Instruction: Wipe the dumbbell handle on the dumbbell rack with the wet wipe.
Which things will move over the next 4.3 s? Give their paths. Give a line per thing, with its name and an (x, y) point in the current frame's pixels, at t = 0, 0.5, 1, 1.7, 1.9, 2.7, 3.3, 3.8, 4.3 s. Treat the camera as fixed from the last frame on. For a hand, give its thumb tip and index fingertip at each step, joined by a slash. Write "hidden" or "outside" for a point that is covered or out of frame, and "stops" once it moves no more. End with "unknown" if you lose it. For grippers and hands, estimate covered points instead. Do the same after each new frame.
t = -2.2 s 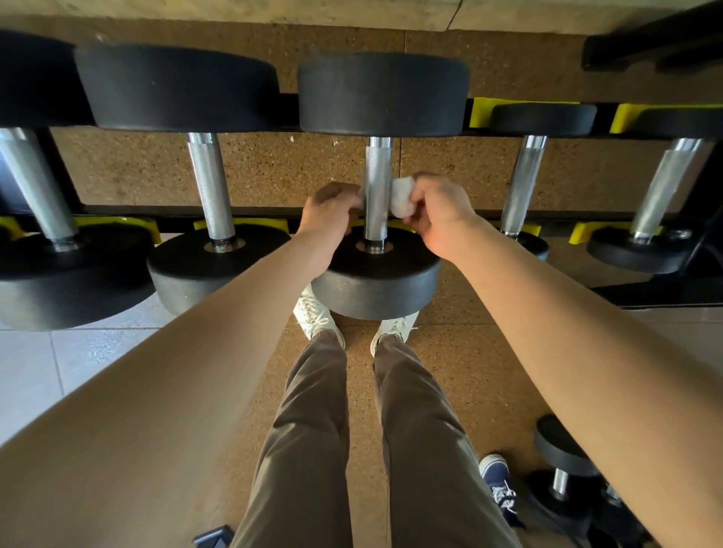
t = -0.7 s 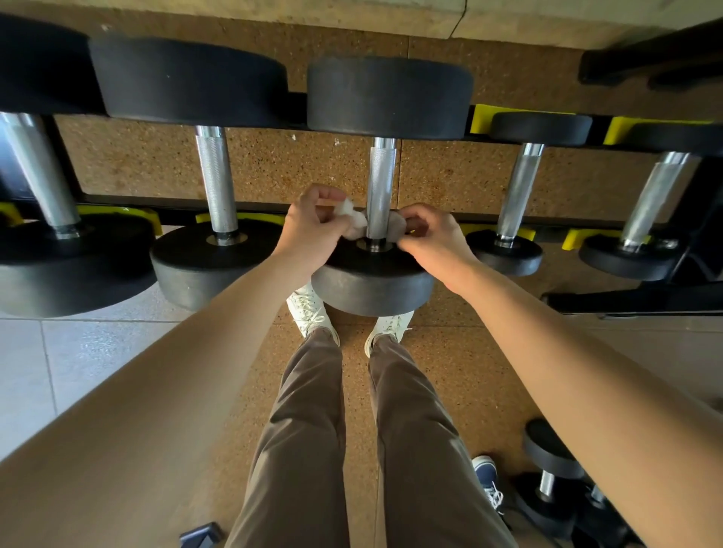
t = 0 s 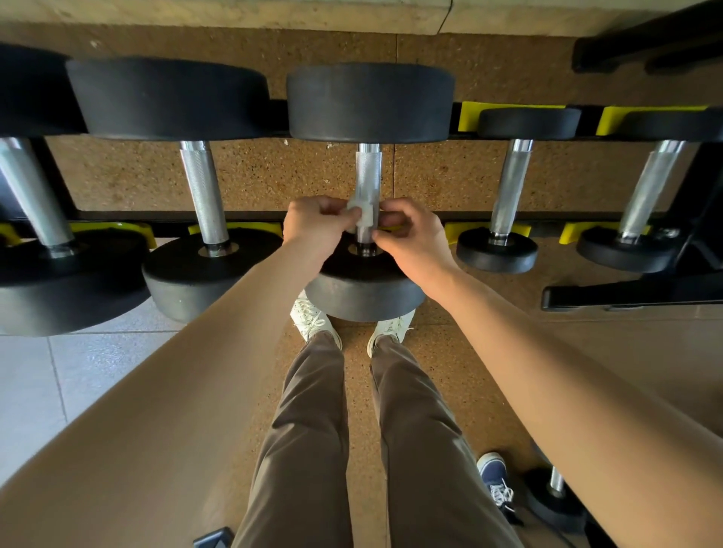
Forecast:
white wet wipe: (361, 211) (371, 172) (393, 184) (384, 158) (380, 210) (242, 240) (147, 219) (186, 185) (216, 174)
left hand: (358, 209)/(351, 205) (369, 177)/(355, 180) (364, 208)/(364, 189) (353, 227)/(355, 198) (350, 233)/(355, 201) (250, 274)/(242, 230) (153, 237)/(147, 212) (180, 195)/(183, 180) (176, 211)/(179, 203)
right hand: (374, 233)/(381, 210) (365, 233)/(376, 220) (398, 188)/(397, 185) (388, 155)/(389, 154) (377, 220)/(384, 217) (244, 245)/(254, 251) (158, 235)/(158, 222) (209, 246)/(208, 225) (209, 179)/(220, 169)

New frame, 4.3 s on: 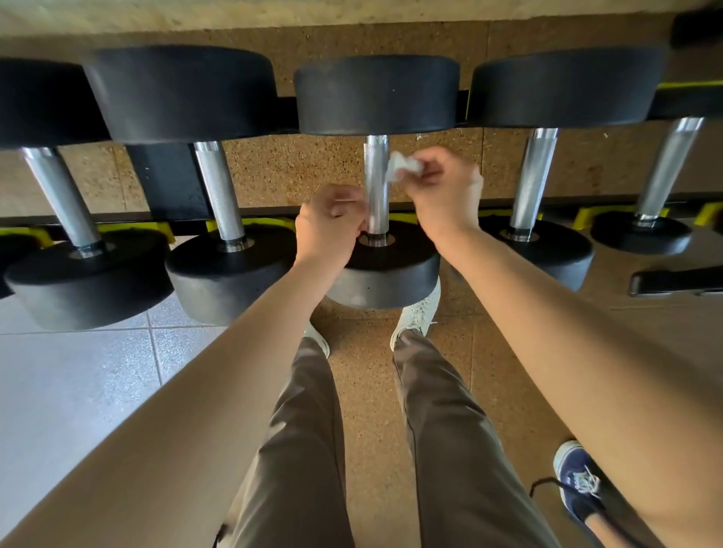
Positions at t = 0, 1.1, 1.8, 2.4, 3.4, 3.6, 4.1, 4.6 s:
white wet wipe: (402, 166) (395, 215) (388, 188) (378, 143) (386, 168) (369, 191) (370, 234) (376, 227)
left hand: (361, 204)/(361, 196) (391, 212)/(389, 196) (361, 196)/(361, 191) (355, 148)/(355, 153) (353, 172)/(350, 169) (338, 190)/(333, 192) (344, 221)/(321, 220) (348, 218)/(338, 216)
right hand: (396, 171)/(405, 162) (379, 205)/(396, 222) (412, 175)/(412, 168) (403, 140)/(410, 140) (415, 157)/(421, 161) (391, 186)/(398, 189) (381, 240)/(394, 236) (401, 224)/(407, 222)

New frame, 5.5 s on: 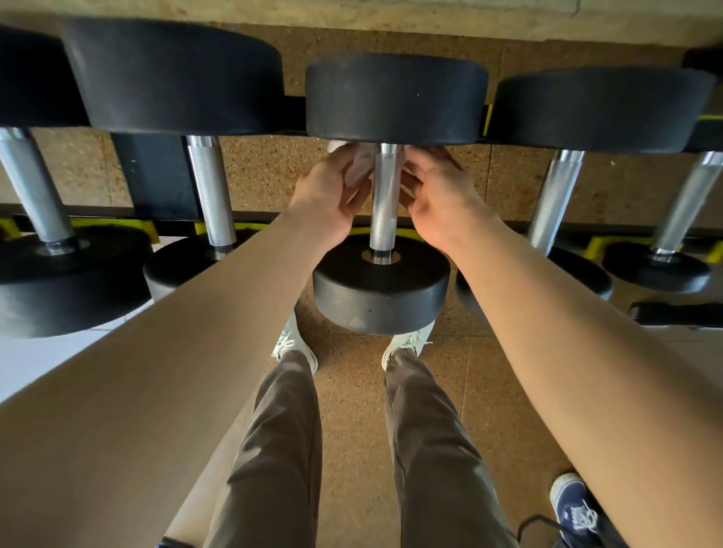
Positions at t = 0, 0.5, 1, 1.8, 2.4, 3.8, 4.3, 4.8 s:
white wet wipe: (359, 162) (418, 160) (409, 192) (400, 244) (358, 236) (204, 220) (210, 186) (242, 233)
left hand: (365, 149)/(364, 155) (375, 150)/(376, 154) (356, 187)/(359, 178) (353, 239)/(349, 251) (303, 258)/(310, 266) (199, 201)/(194, 197) (193, 191)/(189, 189) (186, 209)/(191, 203)
right hand: (402, 149)/(397, 142) (432, 159)/(428, 151) (423, 192)/(427, 191) (415, 250)/(422, 259) (394, 245)/(396, 252) (220, 244)/(236, 221) (224, 196)/(222, 169) (238, 230)/(243, 232)

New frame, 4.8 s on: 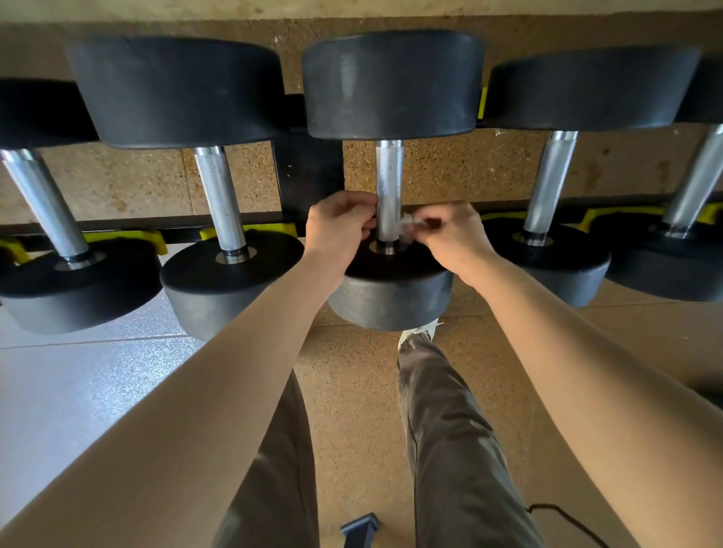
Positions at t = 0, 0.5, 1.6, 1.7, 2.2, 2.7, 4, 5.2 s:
white wet wipe: (408, 227) (408, 213) (399, 204) (399, 200) (400, 154) (397, 143) (393, 237) (417, 156)
left hand: (367, 208)/(379, 202) (366, 208)/(369, 197) (386, 188)/(385, 168) (385, 188)/(389, 166) (370, 172)/(363, 166) (372, 149)/(370, 153) (372, 239)/(353, 238) (377, 143)/(389, 145)
right hand: (406, 225)/(407, 226) (406, 211)/(411, 230) (411, 215)/(421, 212) (408, 215)/(416, 190) (425, 162)/(431, 156) (426, 145)/(427, 148) (414, 237)/(420, 228) (412, 159)/(413, 138)

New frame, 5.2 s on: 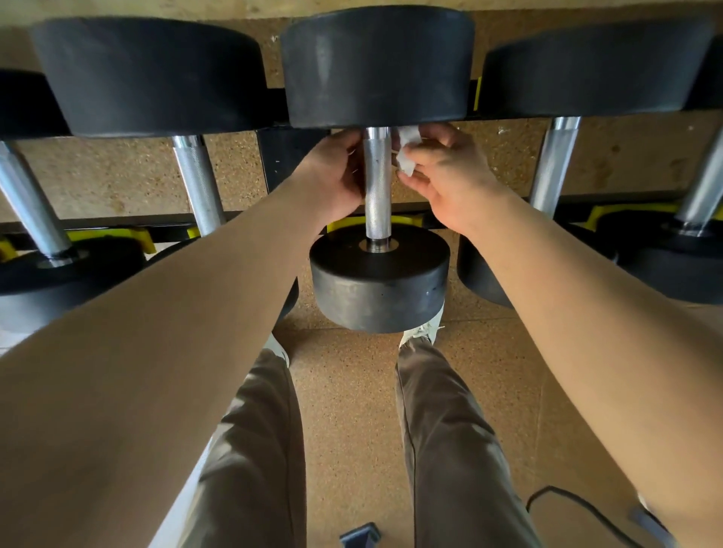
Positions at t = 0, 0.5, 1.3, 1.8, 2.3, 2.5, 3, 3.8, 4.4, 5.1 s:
white wet wipe: (407, 149) (354, 150) (397, 139) (393, 177) (364, 234) (357, 236) (275, 256) (164, 173) (201, 213) (246, 198)
left hand: (365, 136)/(378, 139) (343, 142)/(360, 148) (352, 155)/(347, 138) (340, 189)/(346, 174) (338, 232)/(350, 235) (331, 240)/(341, 242) (257, 262)/(263, 244) (154, 177)/(150, 157) (179, 214)/(190, 212) (174, 225)/(181, 208)
right hand: (402, 152)/(403, 131) (390, 143)/(380, 139) (410, 142)/(413, 135) (417, 180)/(414, 173) (407, 231)/(402, 228) (395, 235)/(394, 229) (302, 264)/(295, 233) (202, 238)/(222, 222) (212, 211)/(203, 197) (252, 206)/(252, 201)

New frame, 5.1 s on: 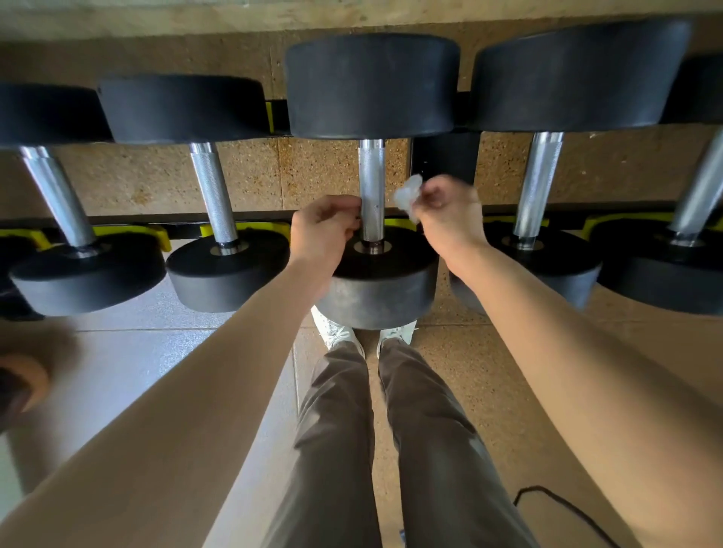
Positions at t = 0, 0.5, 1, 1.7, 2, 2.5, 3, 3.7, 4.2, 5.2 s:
white wet wipe: (408, 195) (395, 220) (368, 194) (382, 146) (375, 169) (380, 221) (378, 242) (344, 171) (354, 174) (357, 148)
left hand: (347, 218)/(359, 203) (346, 208)/(352, 195) (363, 192)/(350, 191) (354, 151)/(355, 156) (343, 176)/(339, 172) (351, 219)/(346, 215) (338, 233)/(339, 232) (335, 175)/(345, 167) (345, 152)/(355, 158) (343, 148)/(342, 148)
right hand: (413, 203)/(413, 199) (401, 220)/(401, 222) (378, 203)/(383, 191) (415, 135)/(422, 149) (401, 151)/(408, 163) (408, 211)/(415, 213) (407, 235)/(418, 231) (391, 178)/(384, 153) (389, 189)/(382, 181) (389, 155)/(393, 139)

